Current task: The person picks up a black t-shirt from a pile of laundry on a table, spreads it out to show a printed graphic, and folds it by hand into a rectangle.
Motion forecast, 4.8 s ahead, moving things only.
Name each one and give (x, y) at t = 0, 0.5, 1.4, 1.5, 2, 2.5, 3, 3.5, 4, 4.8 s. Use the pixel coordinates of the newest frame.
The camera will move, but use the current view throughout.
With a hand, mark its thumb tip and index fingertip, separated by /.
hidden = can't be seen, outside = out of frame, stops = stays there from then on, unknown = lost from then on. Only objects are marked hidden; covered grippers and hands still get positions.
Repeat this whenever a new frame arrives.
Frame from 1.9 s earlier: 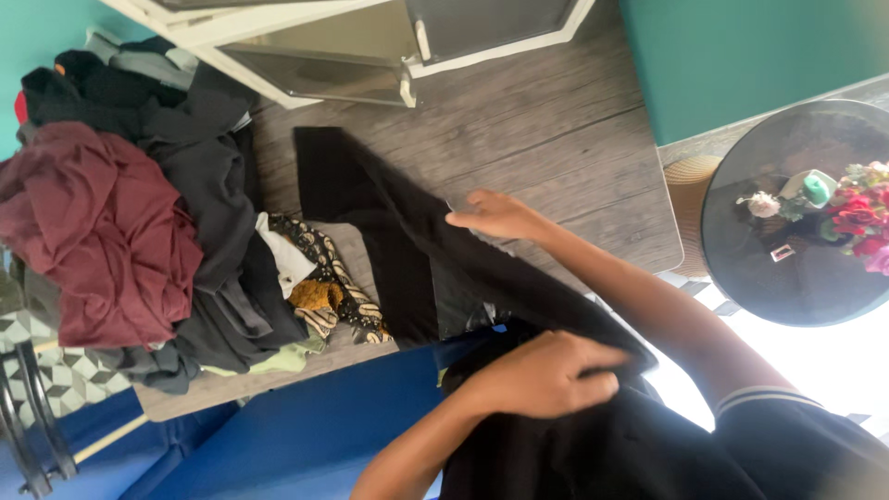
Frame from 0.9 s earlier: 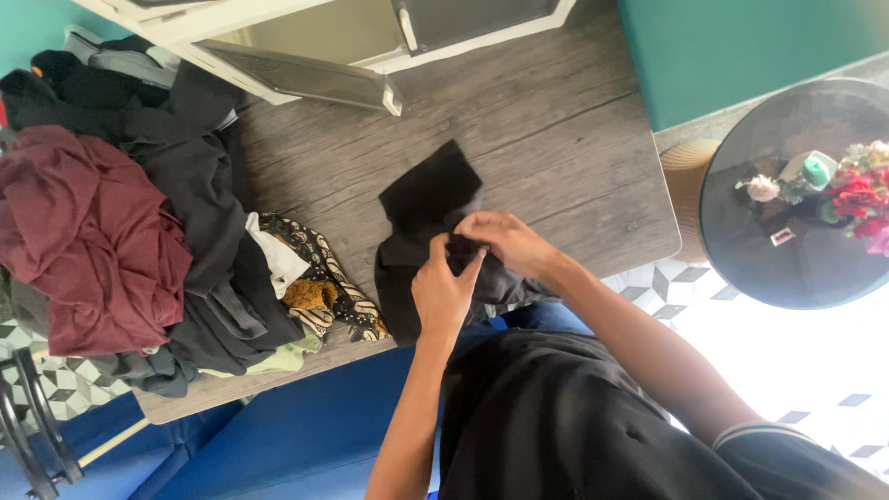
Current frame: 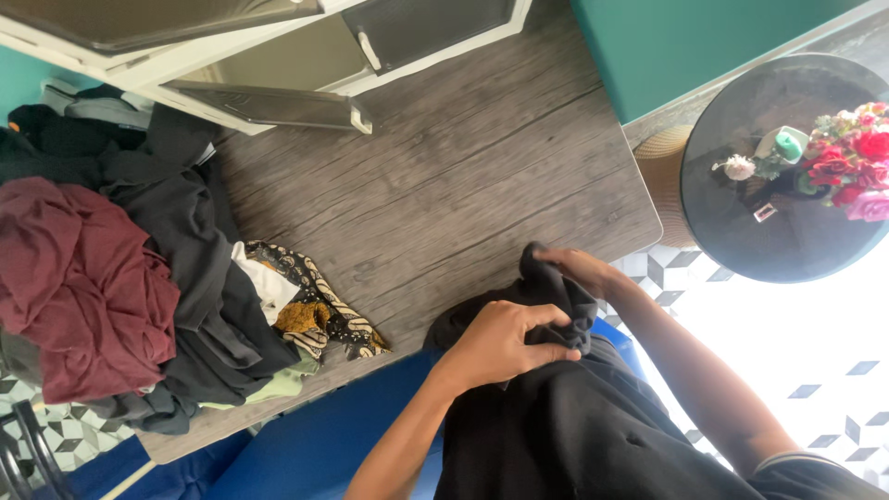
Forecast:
black Peaky Blinders t-shirt: (535, 299) (503, 228) (458, 161) (461, 159) (458, 177) (449, 188) (444, 194) (443, 213) (450, 206) (452, 211)
left hand: (578, 361)/(565, 328) (349, 231)/(337, 227) (360, 198)/(333, 188) (410, 225)/(399, 254) (498, 304)/(503, 308) (449, 308)/(443, 315) (460, 300)/(475, 307) (401, 324)/(421, 314) (425, 335)/(438, 332) (411, 349)/(415, 345)
right hand: (540, 250)/(532, 266) (666, 139)/(665, 118) (586, 203)/(586, 185) (573, 257)/(569, 247) (515, 320)/(529, 316) (504, 322)/(515, 304) (493, 329)/(487, 322) (525, 329)/(509, 322) (490, 319)/(487, 311) (541, 330)/(556, 325)

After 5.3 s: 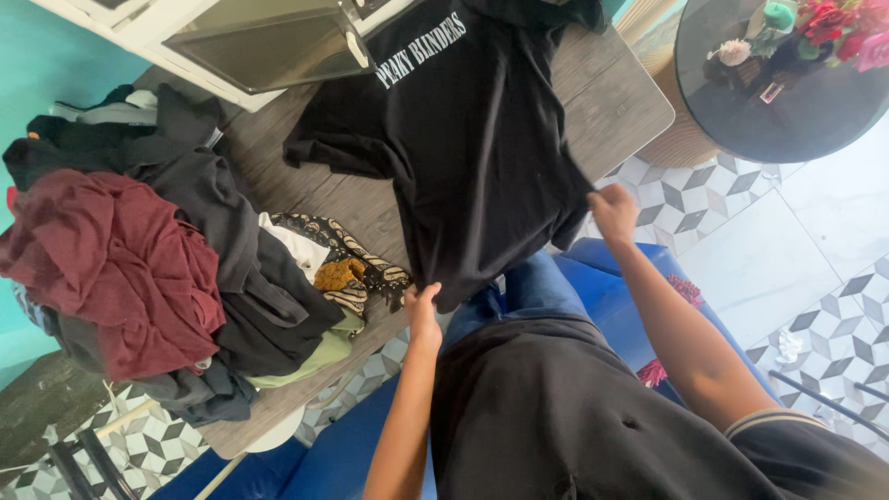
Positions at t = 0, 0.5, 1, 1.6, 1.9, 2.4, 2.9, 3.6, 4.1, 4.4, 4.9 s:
black Peaky Blinders t-shirt: (465, 146) (472, 138) (474, 130) (470, 109) (489, 101) (520, 76) (512, 68) (485, 120) (468, 136) (466, 136) (453, 145)
left hand: (437, 286)/(425, 281) (438, 278)/(422, 253) (440, 276)/(427, 245) (518, 102)/(508, 72) (564, 17)/outside outside outside (442, 178)/(418, 162) (341, 160)/(326, 168) (315, 184)/(312, 193) (335, 117)/(325, 106)
right hand: (592, 196)/(598, 200) (577, 208)/(588, 183) (563, 187)/(583, 154) (615, 68)/(638, 28) (623, 27)/(629, 18) outside outside (595, 125)/(586, 94) (516, 176)/(515, 141) (516, 185)/(513, 149) (515, 194)/(514, 157)

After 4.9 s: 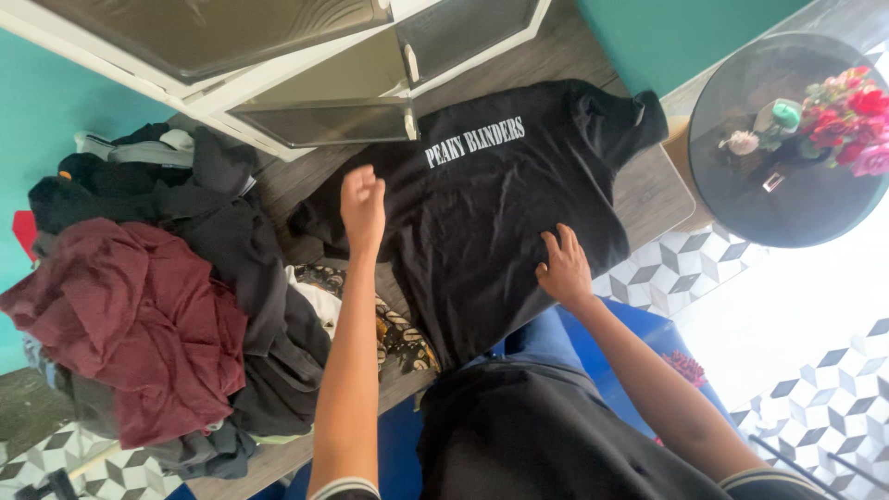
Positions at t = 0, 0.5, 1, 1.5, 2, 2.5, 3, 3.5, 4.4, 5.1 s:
black Peaky Blinders t-shirt: (489, 215) (500, 206) (511, 194) (519, 200) (517, 197) (510, 182) (490, 198) (491, 204) (509, 196) (544, 169)
small smoked cabinet door with white handle: (322, 124) (322, 99) (325, 84) stops
left hand: (379, 182)/(369, 170) (397, 123)/(386, 104) (417, 126)/(415, 120) (459, 168)/(440, 144) (434, 149)/(426, 145) (405, 104)/(384, 87) (347, 224)/(309, 229) (336, 213)/(303, 204) (436, 210)/(408, 185) (621, 65)/(628, 47)
right hand: (543, 267)/(546, 233) (561, 234)/(561, 212) (564, 91)/(572, 52) (563, 91)/(571, 73) (554, 113)/(553, 104) (527, 53)/(534, 19) (558, 224)/(555, 188) (552, 240)/(553, 201) (620, 226)/(616, 209) (724, 118)/(730, 81)

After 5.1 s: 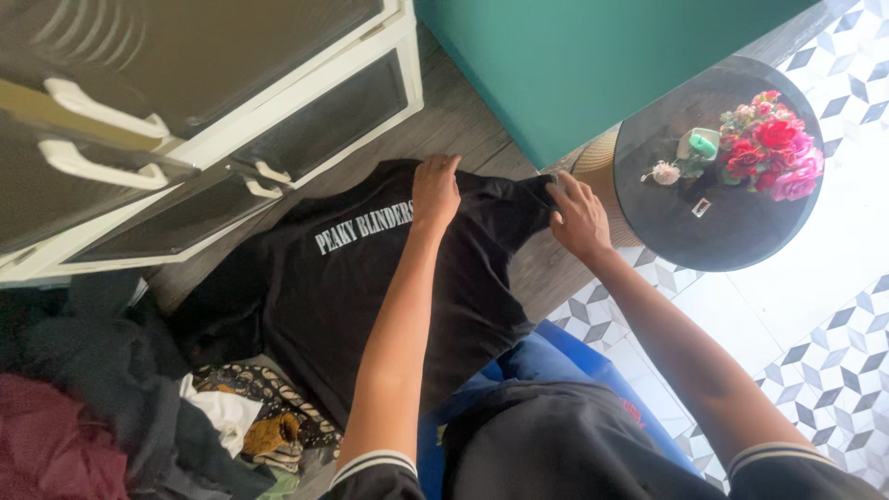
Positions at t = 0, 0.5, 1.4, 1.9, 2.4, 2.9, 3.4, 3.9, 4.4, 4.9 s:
black Peaky Blinders t-shirt: (389, 292) (394, 282) (395, 291) (383, 288) (381, 300) (350, 306) (364, 303) (360, 316) (355, 323) (372, 305)
left hand: (453, 176)/(456, 158) (461, 155)/(455, 143) (485, 279)/(463, 250) (423, 317)/(389, 298) (262, 296)/(227, 290) (321, 333)/(288, 313) (326, 371)/(297, 350) (321, 431)/(300, 407) (297, 404)/(295, 395) (276, 236)/(271, 224)
right hand: (556, 217)/(552, 185) (567, 169)/(577, 164) (547, 247)/(557, 226) (521, 216)/(537, 184) (430, 232)/(434, 195) (396, 321)/(388, 284) (472, 300)/(481, 272) (430, 363)/(432, 332) (431, 363)/(433, 332) (385, 213)/(384, 211)

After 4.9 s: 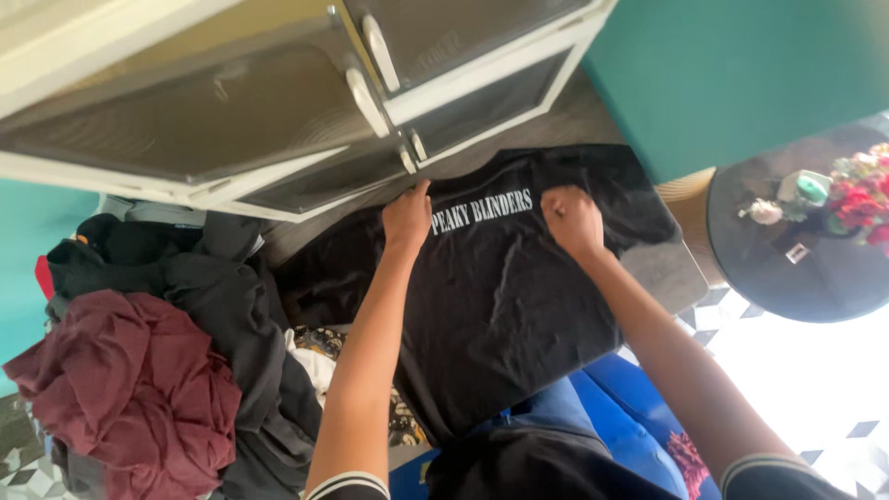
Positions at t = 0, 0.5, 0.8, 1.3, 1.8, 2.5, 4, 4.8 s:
black Peaky Blinders t-shirt: (493, 285) (505, 270) (510, 266) (503, 268) (491, 286) (479, 292) (485, 310) (513, 283)
left hand: (427, 196)/(425, 183) (426, 171)/(422, 168) (428, 161)/(421, 155) (383, 258)/(356, 238) (457, 311)/(437, 281) (443, 365)/(417, 335) (389, 414)/(374, 401) (555, 334)/(548, 319)
right hand: (548, 203)/(546, 200) (515, 141)/(515, 137) (520, 130)/(521, 118) (551, 209)/(560, 172) (489, 332)/(491, 296) (495, 365)/(501, 332) (626, 374)/(636, 365) (690, 269)/(713, 254)

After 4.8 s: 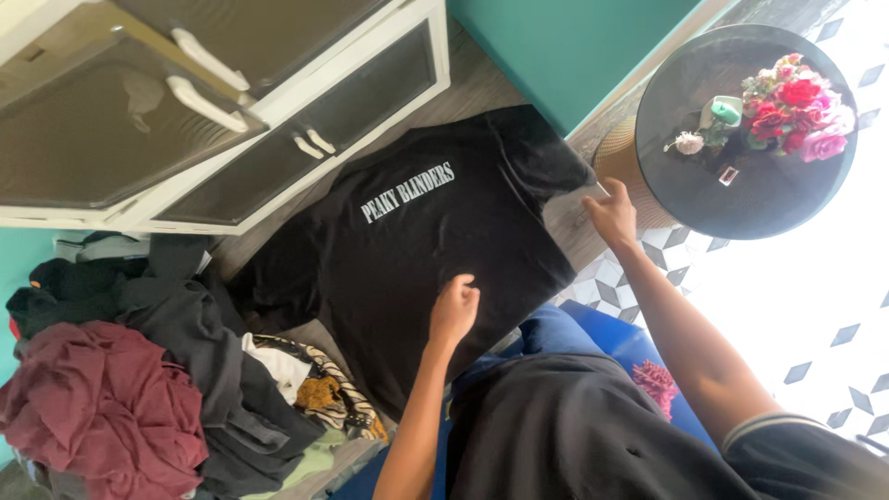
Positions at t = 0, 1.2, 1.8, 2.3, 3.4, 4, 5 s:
black Peaky Blinders t-shirt: (424, 250) (438, 256) (439, 255) (436, 263) (419, 280) (437, 250) (445, 240)
left hand: (472, 288)/(466, 277) (535, 194)/(541, 192) (579, 193)/(529, 163) (542, 197)/(525, 179) (478, 226)/(452, 228) (490, 126)/(479, 122) (516, 164)/(510, 130)
right hand: (588, 200)/(607, 182) (583, 163)/(566, 171) (551, 158)/(549, 152) (531, 141)/(531, 149) (515, 175)/(517, 169) (538, 229)/(549, 223) (545, 226)/(542, 195)

